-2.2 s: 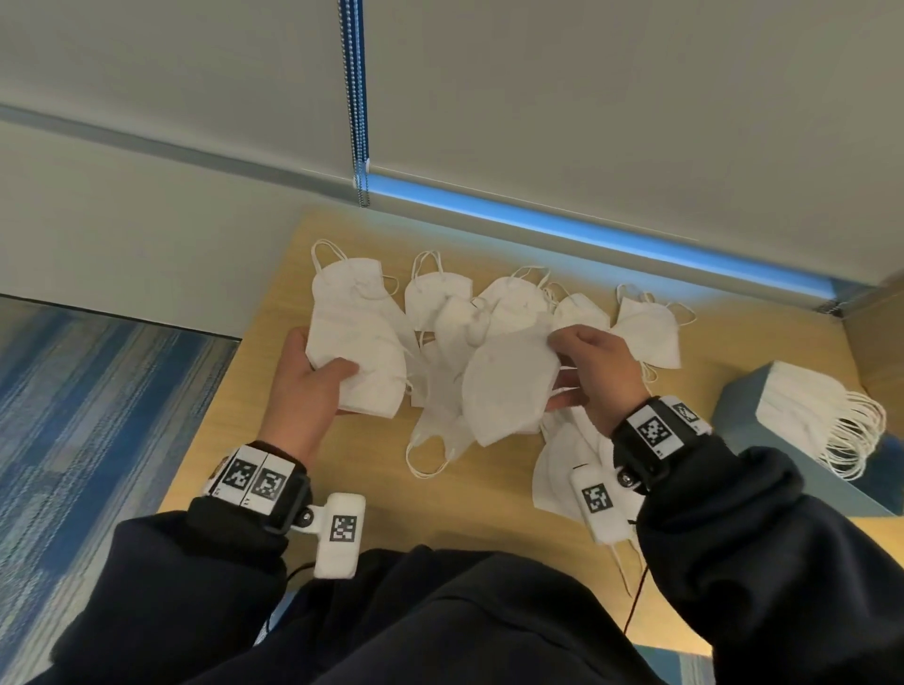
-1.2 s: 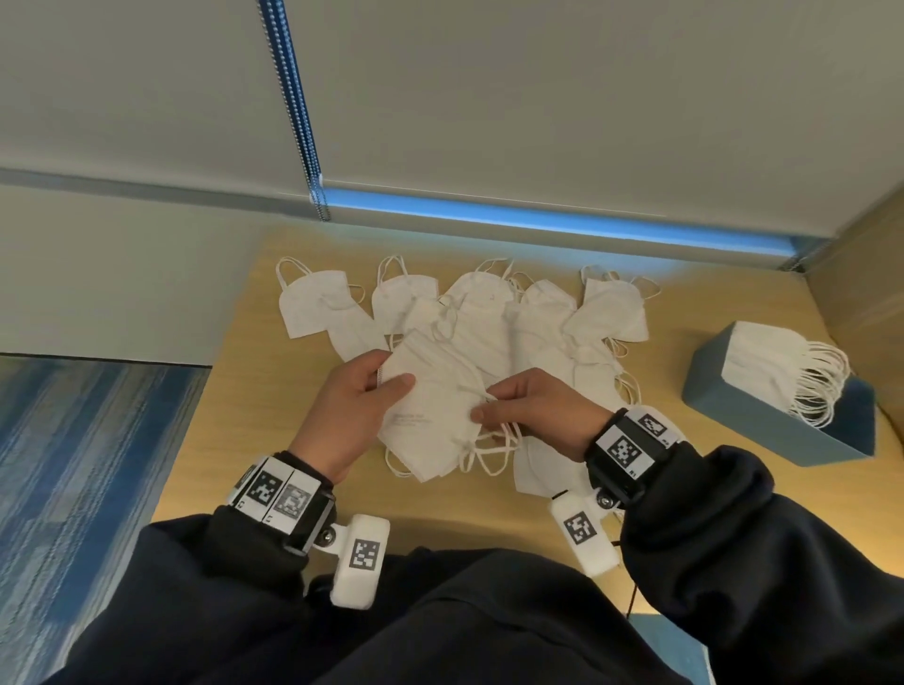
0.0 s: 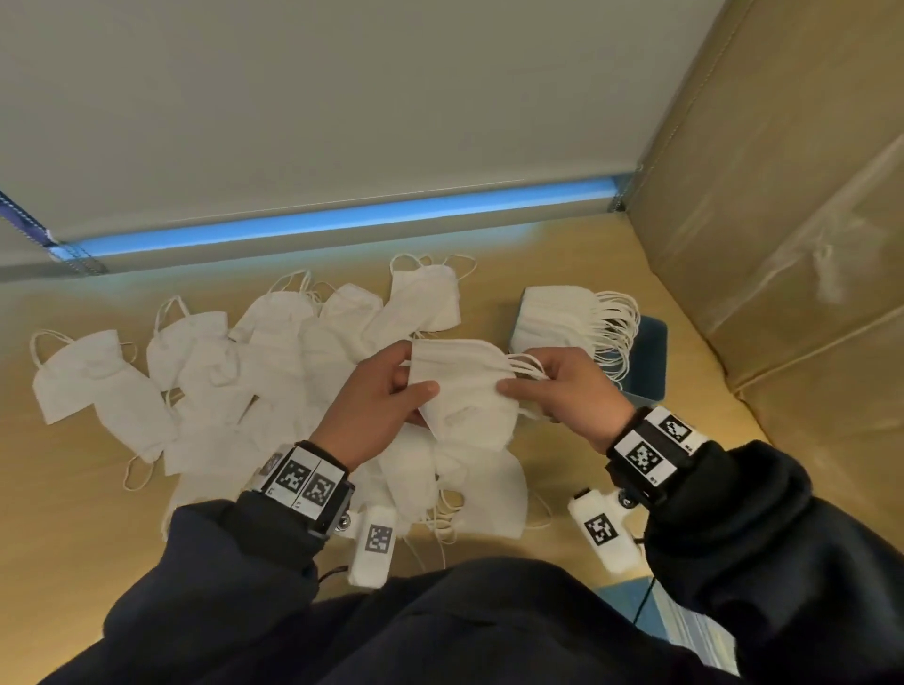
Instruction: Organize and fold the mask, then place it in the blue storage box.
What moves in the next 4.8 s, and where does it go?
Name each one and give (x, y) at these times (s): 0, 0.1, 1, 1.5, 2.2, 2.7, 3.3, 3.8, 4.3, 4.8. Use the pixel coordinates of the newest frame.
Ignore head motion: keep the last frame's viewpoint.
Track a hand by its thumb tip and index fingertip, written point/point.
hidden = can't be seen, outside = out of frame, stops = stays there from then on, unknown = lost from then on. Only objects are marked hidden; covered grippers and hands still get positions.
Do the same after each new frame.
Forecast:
white folded mask: (463, 393) (491, 388) (567, 352) hidden hidden hidden hidden hidden hidden hidden
white folded mask: (466, 395) (494, 390) (567, 355) hidden hidden hidden hidden hidden hidden hidden
white folded mask: hidden hidden hidden hidden (254, 439) (264, 473) (248, 446) (275, 433) (168, 478) (135, 484)
white folded mask: hidden hidden hidden hidden (198, 433) (198, 442) (207, 458) (141, 435) (172, 480) (144, 484)
left hand: (431, 385)/(438, 355) (461, 369)/(466, 331) (539, 333)/(545, 328) (478, 334)/(478, 329) (217, 515)/(212, 490) (186, 473)/(189, 441) (192, 501)/(198, 454) (75, 450)/(92, 432) (101, 474)/(121, 473) (115, 487)/(99, 478)
right hand: (500, 387)/(502, 381) (525, 378)/(531, 379) (620, 365)/(620, 360) (563, 341)/(559, 337) (280, 452)/(265, 431) (259, 480)/(255, 429) (237, 431)/(262, 421) (280, 437)/(295, 427) (216, 466)/(182, 457) (187, 415)/(206, 443)

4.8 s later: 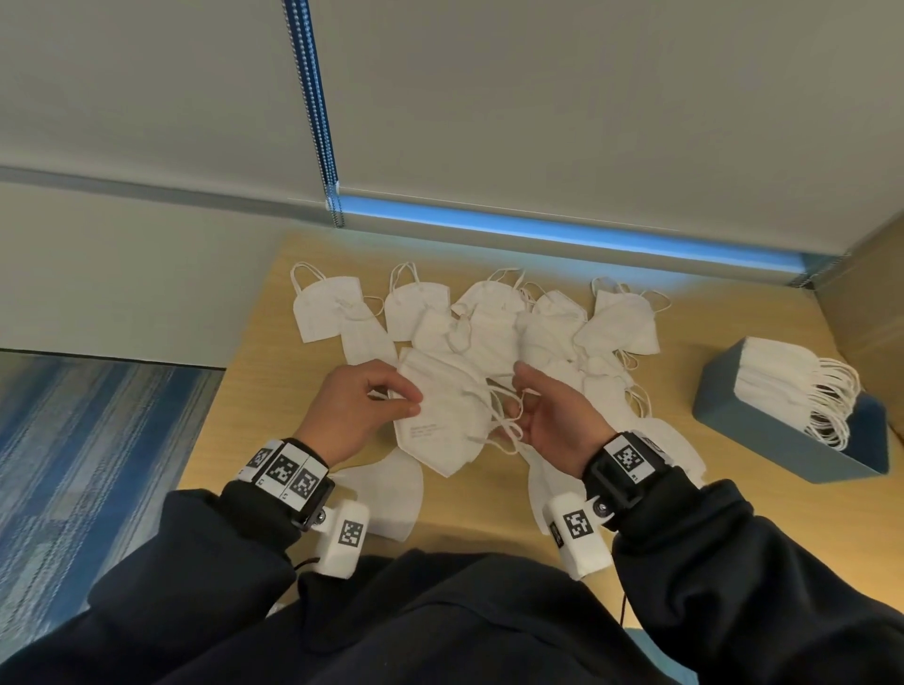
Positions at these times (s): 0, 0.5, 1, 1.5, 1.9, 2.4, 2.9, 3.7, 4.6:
white folded mask: (446, 411) (461, 417) (579, 400) (684, 408) (715, 422) (801, 384) (802, 405) hidden hidden
white folded mask: (442, 414) (457, 419) (572, 403) (674, 411) (705, 424) (784, 385) (792, 407) hidden hidden
blue storage box: (788, 418) (788, 418) (788, 418) (788, 418) (788, 418) (788, 418) (788, 418) (781, 440) (777, 445)
left hand: (417, 409)/(418, 397) (424, 417)/(420, 405) (548, 399)/(545, 367) (655, 402)/(666, 357) (711, 398)/(702, 367) (777, 343)/(805, 329) (756, 388)/(782, 383) (762, 428)/(792, 376) (783, 439)/(809, 373)
right hand: (511, 365)/(513, 393) (530, 380)/(545, 399) (598, 427)/(606, 413) (710, 427)/(722, 430) (747, 430)/(761, 455) (877, 400)/(871, 416) (847, 432)/(857, 442) (858, 399)/(841, 406) (855, 388)/(805, 404)

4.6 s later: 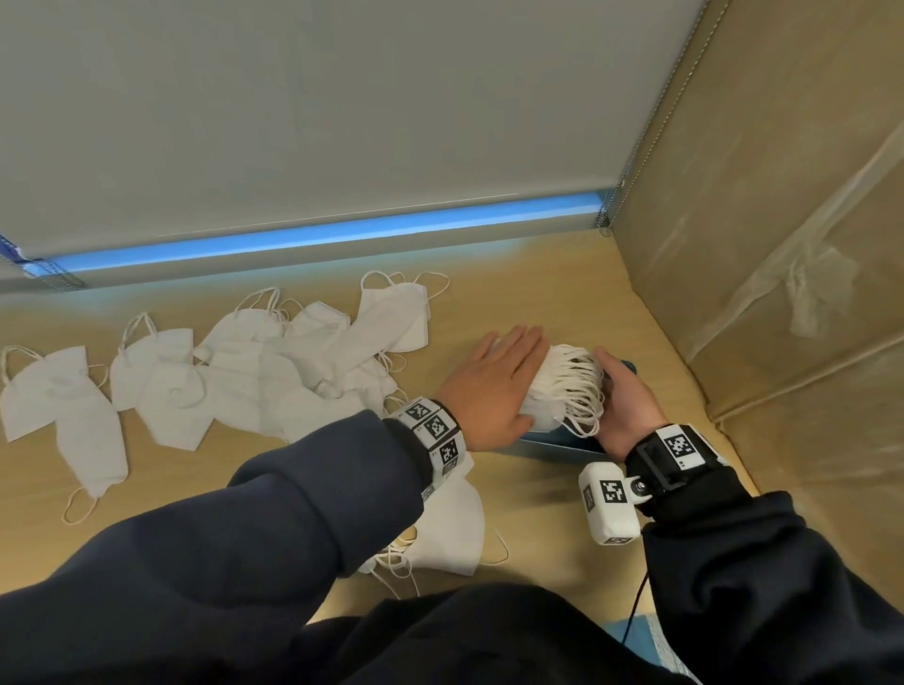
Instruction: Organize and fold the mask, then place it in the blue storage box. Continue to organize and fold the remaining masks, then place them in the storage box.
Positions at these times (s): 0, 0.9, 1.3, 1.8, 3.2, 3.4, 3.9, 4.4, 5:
white folded mask: (177, 408) (177, 408) (177, 408) (203, 452) (152, 471) (129, 461) (149, 453) (89, 470) (61, 479)
white folded mask: (148, 363) (148, 363) (148, 363) (148, 363) (148, 375) (129, 387) (24, 475) (94, 474) (65, 481)
left hand: (529, 418)/(542, 339) (387, 392)/(381, 372) (219, 428)/(220, 416) (185, 473)/(178, 434) (116, 404)/(132, 386) (79, 396)/(100, 385) outside (14, 463)/(2, 477) outside
right hand: (586, 346)/(569, 366) (612, 348)/(596, 356) (410, 365)/(406, 348) (255, 430)/(258, 414) (180, 461)/(133, 459) (156, 481)/(139, 465) (129, 404)/(167, 428) (142, 457)/(137, 433) (64, 500)/(69, 502)

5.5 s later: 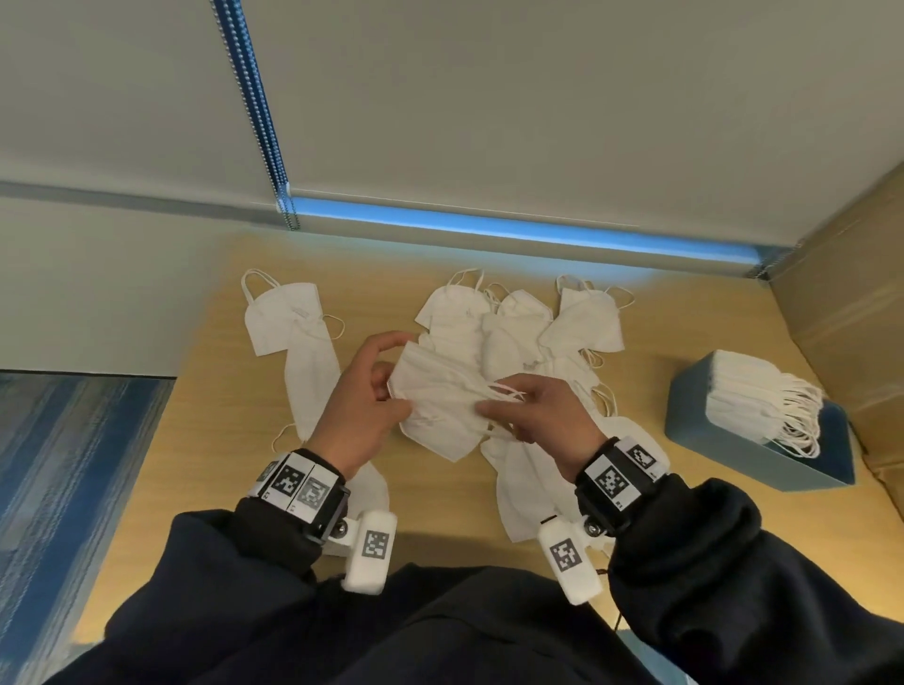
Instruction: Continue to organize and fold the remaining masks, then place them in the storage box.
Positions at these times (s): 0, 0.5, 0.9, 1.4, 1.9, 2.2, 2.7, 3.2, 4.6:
white folded mask: (446, 401) (579, 414) (785, 380) (760, 412) hidden hidden hidden hidden hidden
white folded mask: (444, 404) (578, 417) (783, 382) (759, 414) hidden hidden hidden hidden hidden
white folded mask: (281, 316) (281, 316) (281, 316) (281, 316) (281, 316) (281, 316) (286, 314) (289, 323) (342, 391)
white folded mask: (455, 311) (455, 311) (455, 311) (455, 311) (455, 311) (455, 311) (451, 308) (431, 318) (349, 394)
left hand: (401, 415)/(414, 340) (547, 390)/(579, 378) (746, 348)/(762, 342) (714, 412)/(734, 398) (590, 381)/(595, 369) (372, 320)/(374, 310) (265, 326)/(243, 335) (259, 346)/(249, 342) (305, 360)/(305, 331)
right hand: (480, 405)/(492, 401) (605, 423)/(607, 426) (870, 397)/(875, 399) (815, 423)/(825, 422) (739, 372)/(738, 373) (583, 381)/(582, 373) (470, 289)/(461, 279) (436, 307)/(429, 286) (437, 388)/(417, 368)

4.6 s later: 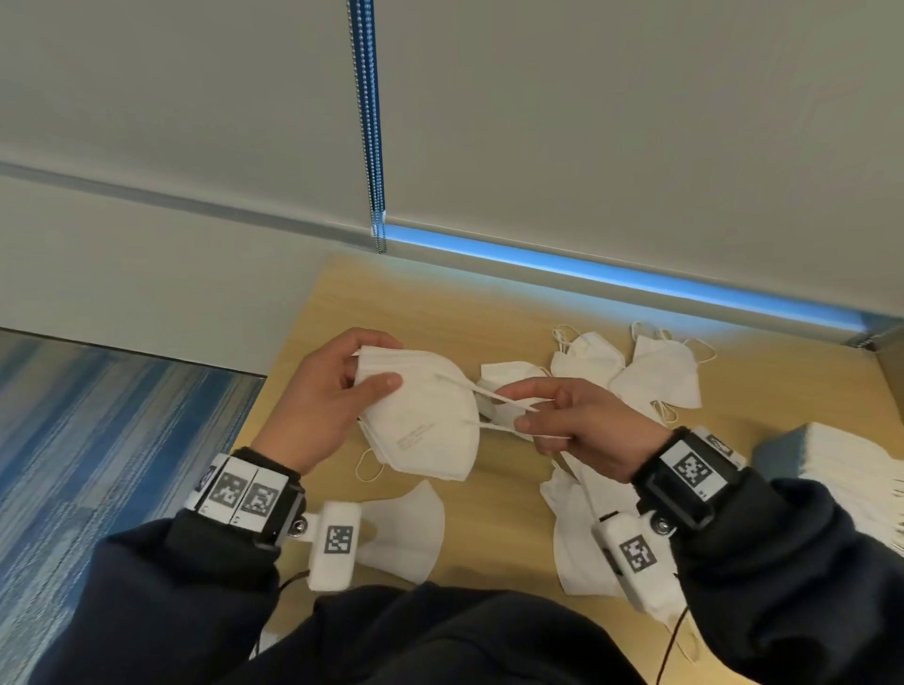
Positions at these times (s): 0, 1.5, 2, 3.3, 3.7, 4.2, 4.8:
white folded mask: (420, 412) (539, 488) (822, 488) hidden hidden hidden hidden
white folded mask: (424, 415) (550, 495) (847, 495) hidden hidden hidden hidden
white folded mask: hidden (512, 389) (512, 389) (512, 389) (512, 389) (501, 384) (477, 386)
long white fish-shaped mask: hidden hidden hidden (676, 502) (686, 483) (720, 488) (720, 488)
left hand: (395, 379)/(400, 352) (531, 458)/(543, 442) (830, 462)/(838, 456) (611, 544)/(630, 475) (517, 454)/(525, 433) (492, 399)/(496, 364) (466, 393)/(458, 377)
right hand: (516, 423)/(496, 400) (634, 500)/(627, 499) outside (685, 537)/(680, 485) (685, 515)/(682, 484) (615, 474)/(631, 428) (647, 449)/(679, 414)

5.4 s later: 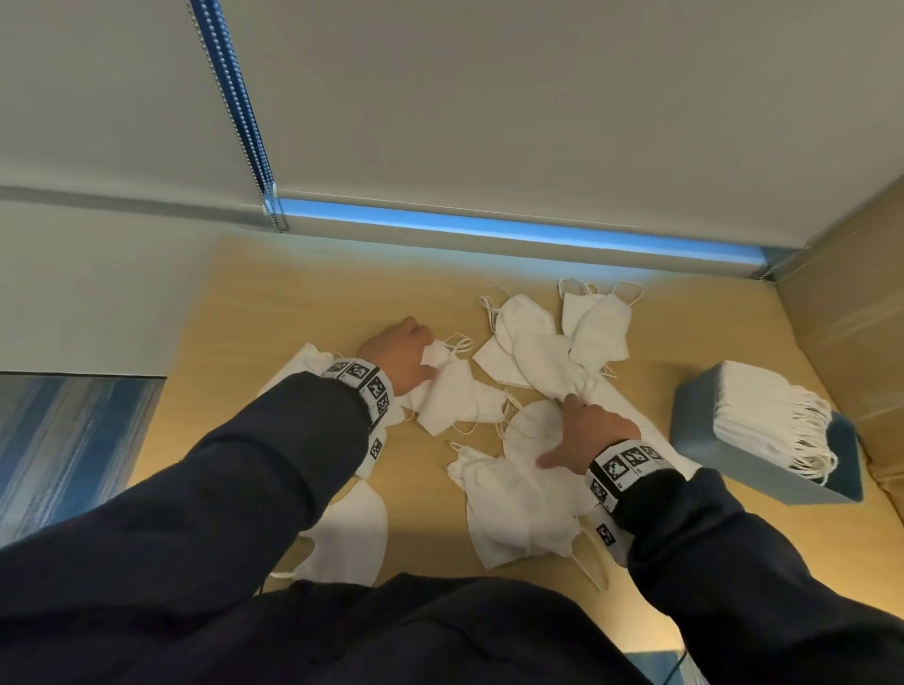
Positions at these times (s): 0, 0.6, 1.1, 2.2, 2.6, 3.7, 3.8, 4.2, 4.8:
white folded mask: (431, 360) (410, 319) (335, 357) (374, 414) (327, 351) (464, 417) (469, 422) (528, 419) (640, 437)
white folded mask: (538, 435) (556, 385) (504, 436) (462, 386) (486, 395) (475, 425) (482, 430) (553, 428) (685, 448)
long white fish-shaped mask: (449, 395) (451, 334) (428, 329) stops
left hand: (433, 370)/(431, 338) (413, 326)/(393, 323) (327, 365)/(303, 342) (374, 438)/(344, 383) (301, 366)/(313, 338) (441, 435)/(450, 383) (446, 440)/(456, 390) (516, 438)/(522, 417) (656, 458)/(656, 436)
right hand: (536, 459)/(568, 409) (558, 394)/(566, 383) (519, 424)/(520, 426) (505, 426)/(474, 391) (500, 407)/(511, 359) (486, 473)/(491, 391) (505, 465)/(502, 437) (615, 407)/(640, 426) (728, 449)/(725, 445)

